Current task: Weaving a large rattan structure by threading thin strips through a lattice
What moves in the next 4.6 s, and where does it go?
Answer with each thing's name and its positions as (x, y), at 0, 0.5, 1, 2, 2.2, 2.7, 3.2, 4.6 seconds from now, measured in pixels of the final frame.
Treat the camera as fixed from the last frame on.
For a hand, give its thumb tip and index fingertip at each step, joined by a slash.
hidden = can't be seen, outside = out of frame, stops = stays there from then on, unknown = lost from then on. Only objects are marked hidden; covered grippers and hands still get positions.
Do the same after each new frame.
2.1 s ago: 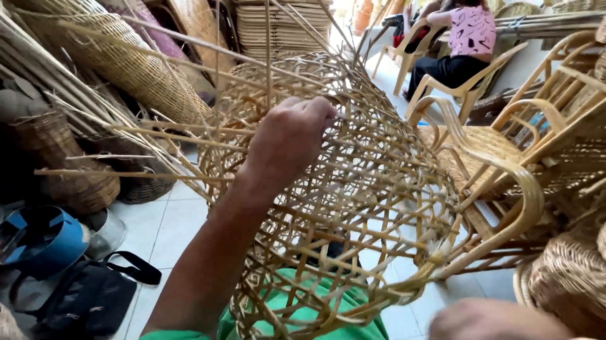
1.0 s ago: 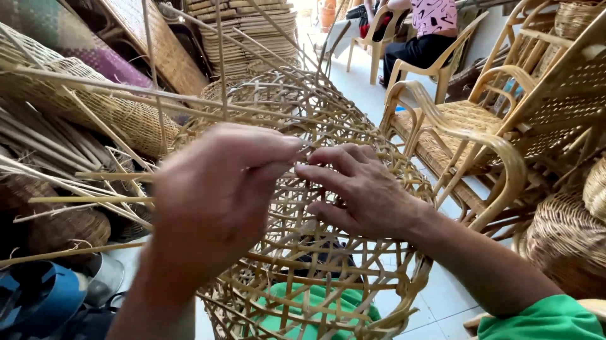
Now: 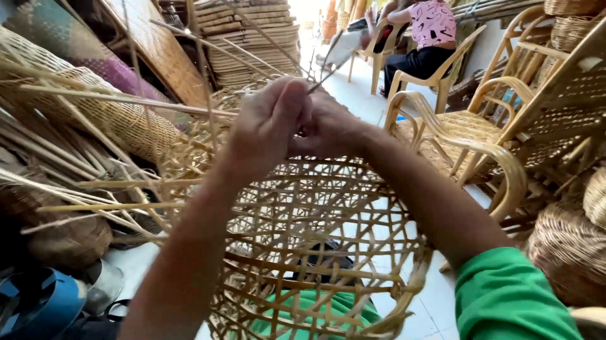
large open-lattice rattan basket: (298, 212) (297, 219) (290, 226) (288, 231) (286, 234) (288, 228) (293, 224) (293, 233)
thin rattan weaving strip: (331, 74) (370, 69) (396, 100) (342, 75) (336, 75) (346, 78) (311, 78) (345, 119)
left hand: (292, 81)/(307, 114) (325, 85)/(314, 110) (333, 124)/(315, 134) (293, 103)/(302, 121) (285, 102)/(295, 122) (286, 115)/(302, 132) (309, 110)/(319, 142) (332, 132)/(318, 145)
right hand: (273, 151)/(287, 139) (290, 138)/(308, 151) (284, 123)/(293, 141) (278, 158)/(288, 160) (278, 204)/(254, 133) (288, 167)/(267, 146) (304, 167)/(319, 176) (299, 151)/(311, 163)

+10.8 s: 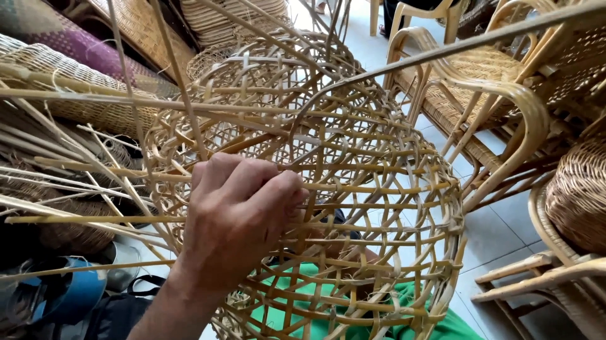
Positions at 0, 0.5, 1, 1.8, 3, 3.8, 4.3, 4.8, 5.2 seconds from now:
large open-lattice rattan basket: (312, 189) (316, 194) (306, 209) (304, 213) (311, 205) (318, 210) (325, 197) (325, 187) (316, 196)
thin rattan weaving strip: hidden hidden (241, 62) (179, 209) (300, 22) (327, 7) outside outside outside
left hand: (307, 187)/(294, 190) (314, 187)/(298, 180) (289, 174)/(272, 166) (287, 187)/(283, 182) (337, 159)/(299, 87) (342, 133)/(307, 86) (324, 169)/(312, 68) (334, 134)/(318, 78) (338, 121)/(298, 97)

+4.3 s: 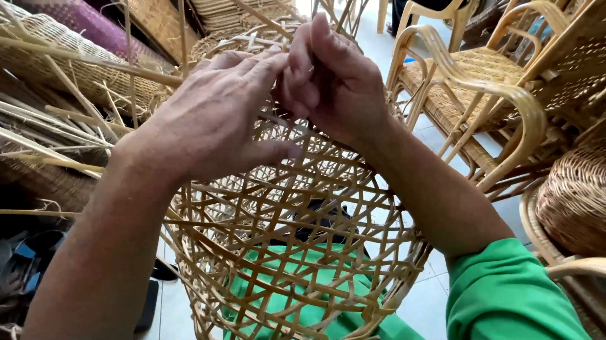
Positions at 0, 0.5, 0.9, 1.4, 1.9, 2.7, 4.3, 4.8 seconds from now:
large open-lattice rattan basket: (298, 184) (299, 175) (292, 183) (281, 187) (287, 178) (296, 173) (297, 181) (303, 186)
thin rattan weaving strip: (315, 8) outside outside outside (356, 16) (419, 30) (355, 18) hidden
left hand: (301, 159)/(295, 66) (312, 128)/(301, 75) (318, 116)/(284, 91) (304, 130)/(282, 56) (280, 158)/(276, 98) (274, 148)/(255, 141) (305, 134)/(271, 132) (301, 136)/(265, 138)
right hand: (324, 23)/(301, 77) (324, 33)/(308, 84) (320, 18)/(310, 76) (319, 44)/(291, 82) (305, 129)/(296, 117) (299, 136)/(314, 145) (391, 29)/outside unknown

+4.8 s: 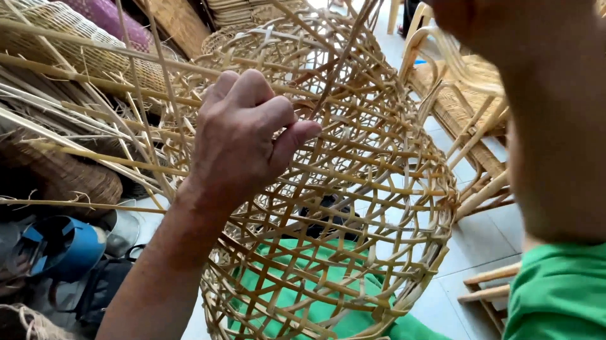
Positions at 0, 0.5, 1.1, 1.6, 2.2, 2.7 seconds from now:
thin rattan weaving strip: hidden hidden (338, 112) (305, 138) (322, 135) (328, 136)
left hand: (318, 129)/(281, 130) (317, 131)/(280, 130) (315, 135)/(286, 121) (301, 134)/(316, 75) (308, 136)/(322, 100) (318, 140)/(312, 111)

